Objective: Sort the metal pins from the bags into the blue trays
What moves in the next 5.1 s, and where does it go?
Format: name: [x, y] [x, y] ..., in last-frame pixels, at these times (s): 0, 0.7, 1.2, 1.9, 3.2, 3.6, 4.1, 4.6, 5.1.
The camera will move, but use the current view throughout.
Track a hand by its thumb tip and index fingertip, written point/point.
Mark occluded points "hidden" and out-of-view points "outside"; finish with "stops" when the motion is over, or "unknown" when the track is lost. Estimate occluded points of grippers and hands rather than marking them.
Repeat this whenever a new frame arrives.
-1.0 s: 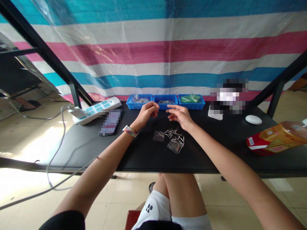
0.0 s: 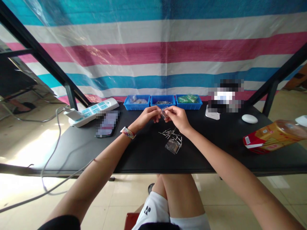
small clear plastic bag: [164, 114] [164, 112] [162, 111] [162, 111] [135, 99] hidden hidden hidden hidden
thin metal pin: hidden hidden hidden hidden hidden hidden [160, 120] [163, 112] [163, 112]
left hand: [162, 111]/[161, 115] [164, 114]/[161, 115] [165, 114]/[161, 117] [158, 104]/[152, 119] [139, 97]/[143, 101] [146, 103]/[148, 103] [157, 108]/[158, 111] [162, 112]/[160, 115] [162, 111]/[158, 115]
right hand: [163, 110]/[164, 112] [163, 116]/[163, 111] [160, 116]/[165, 113] [159, 114]/[166, 112] [166, 126]/[163, 126] [166, 131]/[164, 132] [162, 118]/[161, 117] [164, 112]/[167, 112] [165, 114]/[168, 113]

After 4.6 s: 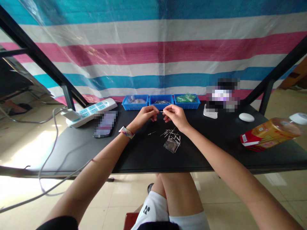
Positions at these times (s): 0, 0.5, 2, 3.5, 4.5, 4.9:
thin metal pin: [152, 133] [152, 133] hidden [161, 110] [160, 104] hidden
left hand: [160, 112]/[158, 114] [160, 110]/[156, 114] [155, 109]/[155, 109] [159, 109]/[157, 113] [156, 108]/[155, 108] [156, 109]/[156, 108]
right hand: [162, 111]/[165, 112] [163, 113]/[166, 113] [152, 131]/[148, 132] [162, 112]/[166, 111] [165, 106]/[168, 106] [164, 124]/[164, 123]

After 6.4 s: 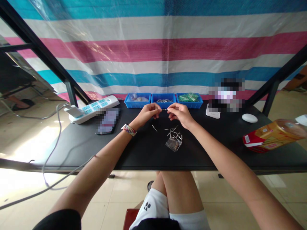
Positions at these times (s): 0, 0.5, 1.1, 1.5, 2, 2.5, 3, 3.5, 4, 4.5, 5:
thin metal pin: [154, 128] [154, 128] [154, 128] [154, 128] [160, 117] [166, 108] [165, 109] [165, 108] [164, 104] hidden hidden
left hand: [163, 110]/[160, 112] [162, 109]/[159, 113] [160, 108]/[159, 108] [157, 106]/[156, 106] [158, 108]/[159, 108] [163, 109]/[161, 114] [161, 110]/[159, 112] [163, 110]/[160, 112] [160, 109]/[158, 107] stops
right hand: [166, 110]/[169, 110] [166, 111]/[169, 110] [168, 106]/[171, 105] [158, 132]/[155, 131] [159, 122]/[160, 123] [168, 109]/[170, 109] [166, 110]/[169, 110] [166, 110]/[169, 109] [168, 106]/[172, 106] [167, 114]/[167, 114] [164, 128]/[164, 128]

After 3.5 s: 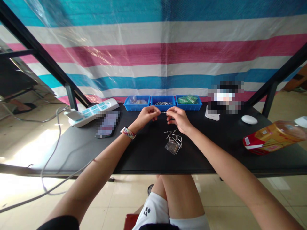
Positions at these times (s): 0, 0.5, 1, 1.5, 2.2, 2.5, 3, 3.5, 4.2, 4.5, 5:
thin metal pin: hidden hidden hidden hidden [166, 114] [165, 111] [163, 112] [164, 113] [163, 99] hidden hidden
left hand: [162, 113]/[159, 115] [159, 112]/[158, 109] [158, 111]/[158, 110] [158, 112]/[159, 111] [165, 116]/[162, 121] [162, 113]/[159, 115] stops
right hand: [166, 113]/[168, 112] [167, 109]/[171, 109] [167, 117]/[167, 116] [164, 131]/[164, 131] [167, 109]/[169, 111] [167, 108]/[170, 110] [165, 113]/[168, 112] [167, 112]/[169, 112] [168, 107]/[167, 104] [172, 127]/[169, 127] [175, 126]/[174, 125]

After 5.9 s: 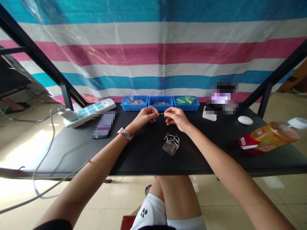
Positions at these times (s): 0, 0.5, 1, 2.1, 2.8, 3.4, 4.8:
left hand: [161, 115]/[157, 115] [159, 113]/[156, 117] [160, 115]/[157, 115] [158, 113]/[157, 114] [161, 114]/[158, 119] [161, 114]/[158, 115] [167, 131]/[168, 129]
right hand: [163, 114]/[165, 114] [163, 114]/[166, 113] [164, 115]/[167, 114] [167, 137]/[163, 138] [164, 115]/[166, 114] [163, 114]/[166, 114] [170, 108]/[168, 108]

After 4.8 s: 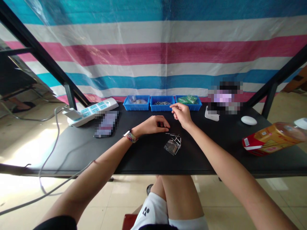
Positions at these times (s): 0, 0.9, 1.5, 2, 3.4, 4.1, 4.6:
thin metal pin: [169, 134] [166, 116] [163, 112] [164, 112] [164, 109] hidden hidden
left hand: [169, 131]/[169, 129] [165, 118]/[163, 117] [162, 111]/[159, 115] [162, 113]/[159, 114] [159, 111]/[158, 112] [161, 116]/[160, 116] [162, 115]/[161, 118]
right hand: [172, 108]/[170, 108] [167, 112]/[167, 113] [165, 113]/[167, 113] [166, 113]/[167, 112] [168, 111]/[171, 110] [171, 138]/[172, 135] [165, 120]/[164, 119]

